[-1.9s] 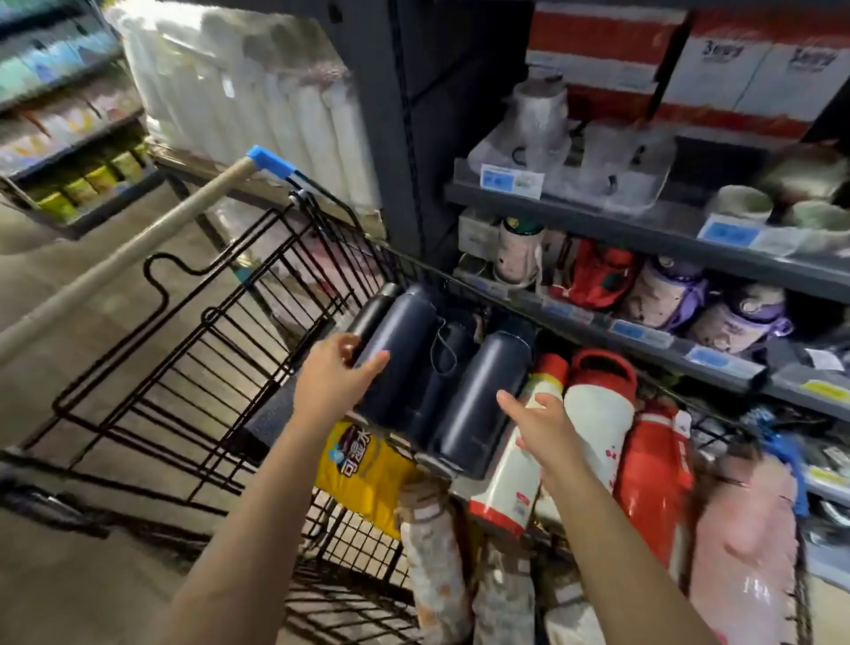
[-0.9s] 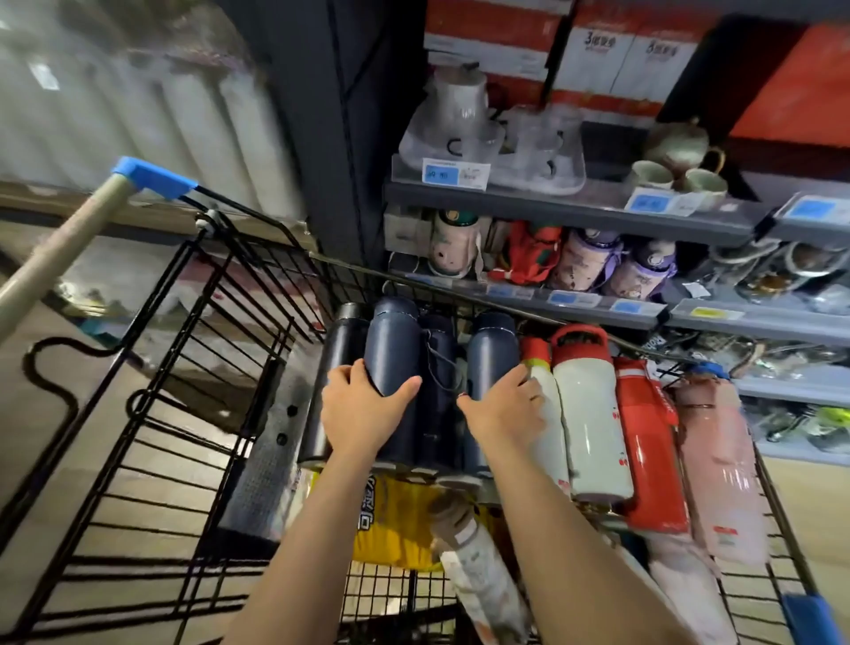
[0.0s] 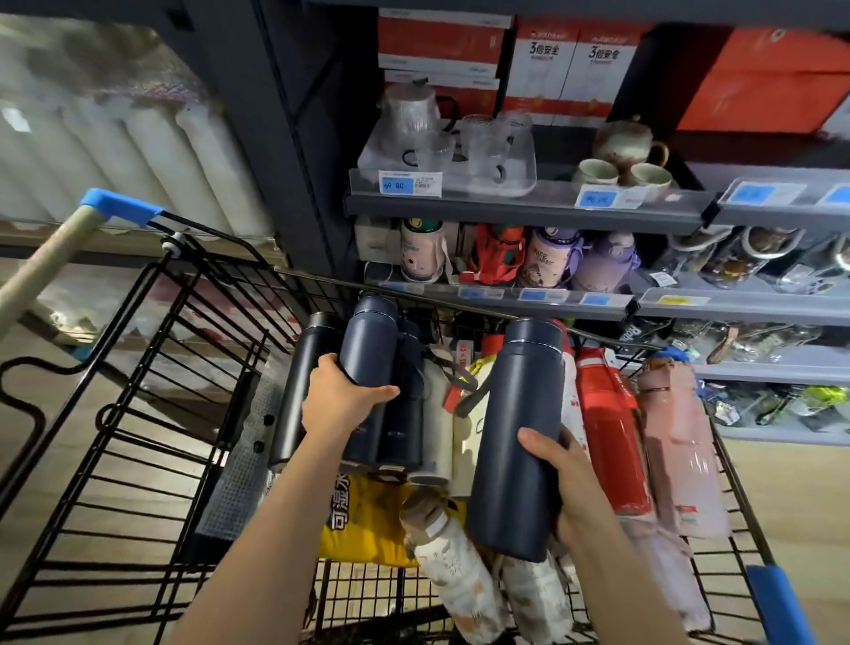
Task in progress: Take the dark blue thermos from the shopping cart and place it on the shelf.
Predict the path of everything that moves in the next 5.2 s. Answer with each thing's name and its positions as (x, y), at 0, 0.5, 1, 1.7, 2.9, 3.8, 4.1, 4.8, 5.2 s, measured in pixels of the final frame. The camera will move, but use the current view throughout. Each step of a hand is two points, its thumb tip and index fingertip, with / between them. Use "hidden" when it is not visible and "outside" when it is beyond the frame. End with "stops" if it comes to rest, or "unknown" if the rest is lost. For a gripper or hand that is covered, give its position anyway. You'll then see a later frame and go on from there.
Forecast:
dark blue thermos: (519, 439) (515, 437) (561, 471) outside hidden outside outside outside outside
dark blue thermos: (365, 379) (369, 384) (398, 392) outside outside hidden outside hidden hidden
left hand: (402, 388)/(341, 359) (397, 391)/(343, 349) (436, 421)/(373, 346) outside outside unknown
right hand: (512, 441)/(517, 413) (517, 446)/(508, 418) (516, 466)/(573, 428) outside unknown

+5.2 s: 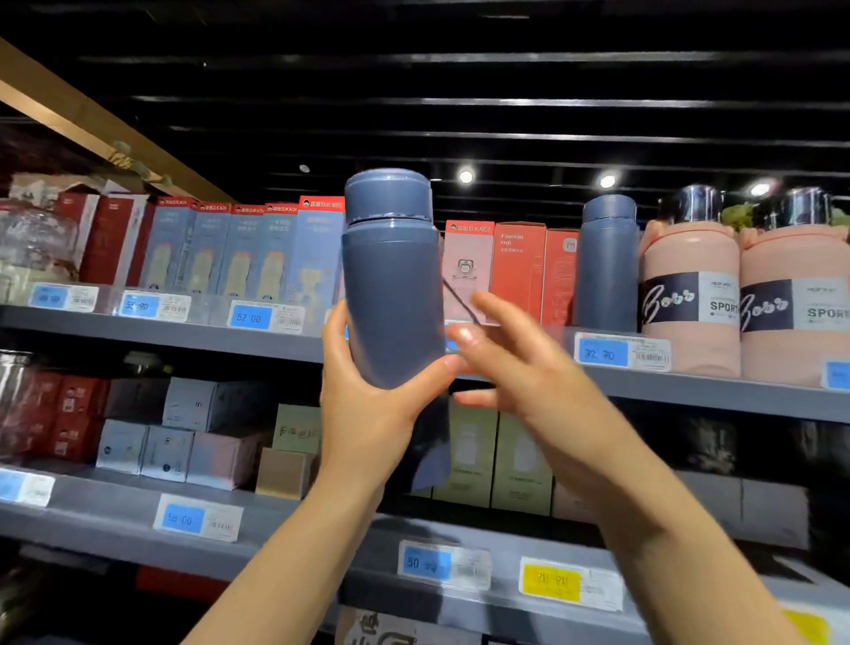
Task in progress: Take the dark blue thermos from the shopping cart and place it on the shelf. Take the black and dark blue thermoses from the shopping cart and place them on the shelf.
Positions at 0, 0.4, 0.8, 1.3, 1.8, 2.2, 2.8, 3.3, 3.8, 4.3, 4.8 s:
dark blue thermos: (397, 328) (512, 271) (566, 172) (525, 255) (531, 266) (529, 265) (531, 264) hidden hidden hidden hidden
left hand: (470, 364)/(379, 289) (572, 429)/(459, 250) (498, 364)/(462, 280) (437, 413)/(418, 344) (429, 390)/(421, 345) (427, 385)/(420, 344) (413, 417)/(418, 358) outside unknown
right hand: (461, 330)/(460, 281) (482, 283)/(506, 250) (525, 189)/(566, 178) (496, 257)/(540, 260) (496, 278)/(566, 256) (494, 282)/(565, 253) (438, 329)/(459, 304) outside unknown

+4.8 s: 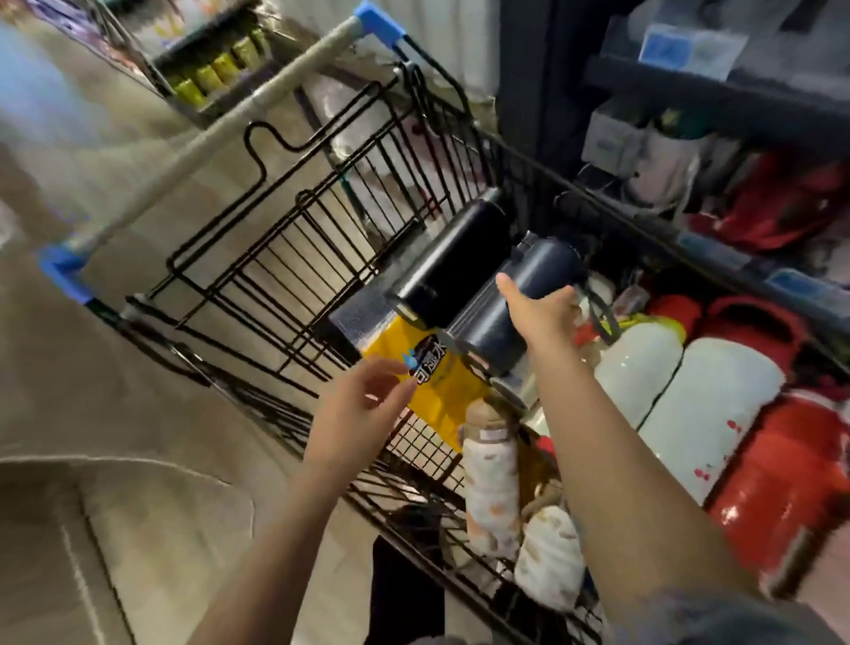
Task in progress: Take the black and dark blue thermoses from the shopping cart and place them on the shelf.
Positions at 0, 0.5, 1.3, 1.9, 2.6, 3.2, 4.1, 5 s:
dark blue thermos: (514, 306) (519, 297) (529, 328) (502, 323) (504, 330) (679, 589) hidden hidden
black thermos: (452, 259) (452, 259) (450, 258) (460, 261) (458, 261) (501, 360) hidden hidden
left hand: (414, 383)/(414, 376) (396, 273)/(394, 265) (450, 245)/(442, 232) (472, 255)/(445, 239) (468, 276)/(450, 223) (518, 432)/(495, 291) unknown
right hand: (506, 276)/(568, 289) (481, 282)/(577, 268) (491, 313)/(569, 308) (463, 306)/(541, 302) (466, 315)/(557, 297) (583, 542)/(818, 554) unknown

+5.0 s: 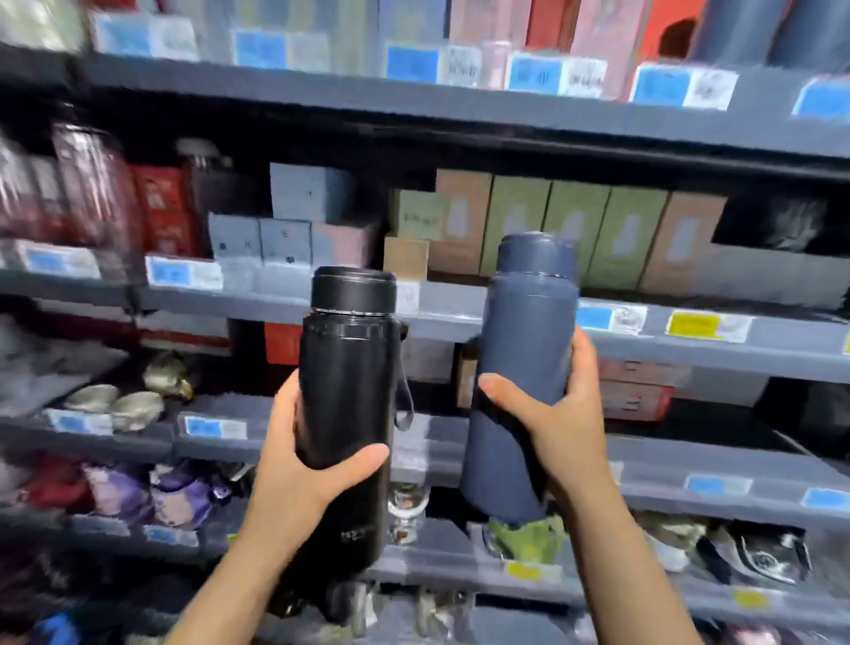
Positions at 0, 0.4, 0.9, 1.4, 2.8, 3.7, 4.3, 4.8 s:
dark blue thermos: (521, 378) (621, 103) outside outside outside stops
black thermos: (347, 419) (451, 279) (462, 162) (469, 168) (459, 140) outside outside outside
left hand: (382, 465)/(324, 366) (475, 313)/(395, 240) (501, 188)/(416, 114) (501, 196)/(427, 125) (512, 177)/(429, 89) (530, 50)/outside (469, 127)/(449, 81) (457, 104)/(449, 79)
right hand: (486, 382)/(549, 313) (607, 90)/(614, 79) outside outside (525, 138)/(529, 82) outside outside outside

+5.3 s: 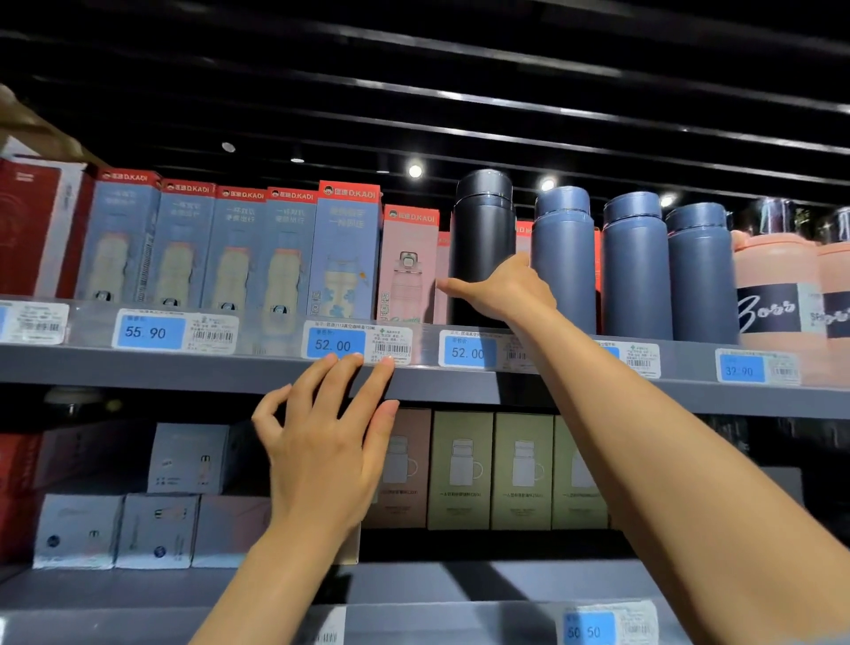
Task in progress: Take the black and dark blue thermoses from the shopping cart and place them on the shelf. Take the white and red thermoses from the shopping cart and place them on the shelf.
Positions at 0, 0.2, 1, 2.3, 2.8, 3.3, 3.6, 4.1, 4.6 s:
black thermos: (482, 253) (482, 254) (495, 240) stops
left hand: (381, 396)/(377, 357) (380, 397)/(377, 357) outside unknown
right hand: (439, 277)/(520, 262) (445, 270)/(521, 254) outside unknown

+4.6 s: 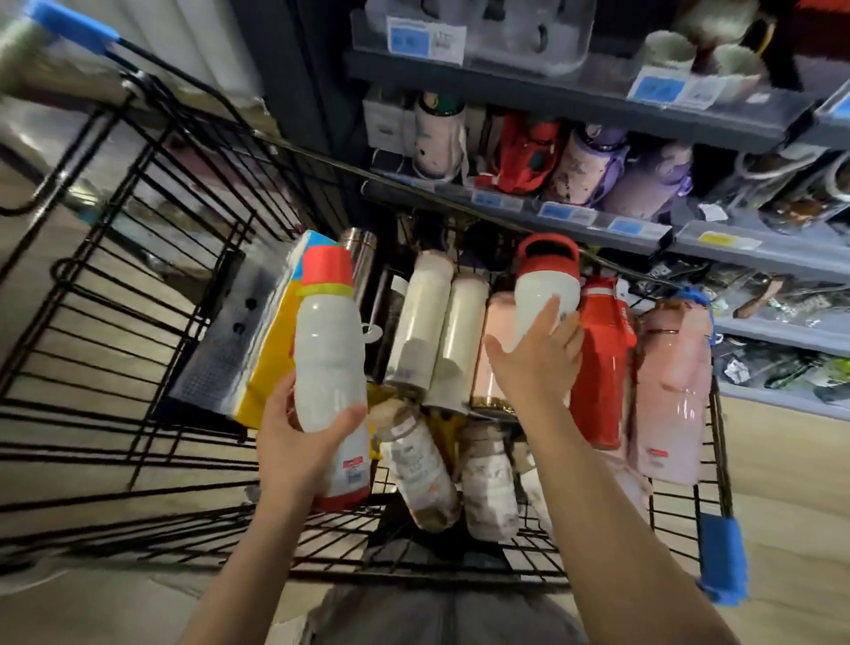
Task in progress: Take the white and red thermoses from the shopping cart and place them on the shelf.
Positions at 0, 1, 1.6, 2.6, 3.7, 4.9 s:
white thermos with red cap and yellow collar: (331, 376) (319, 397) (436, 410) outside hidden hidden
white cherry-print thermos with red loop lid: (545, 319) (546, 321) (618, 434) outside hidden hidden
left hand: (361, 410)/(311, 373) (345, 425)/(293, 386) (468, 465)/(412, 397) outside unknown
right hand: (491, 334)/(561, 295) (506, 352)/(577, 299) (582, 483)/(662, 419) outside unknown

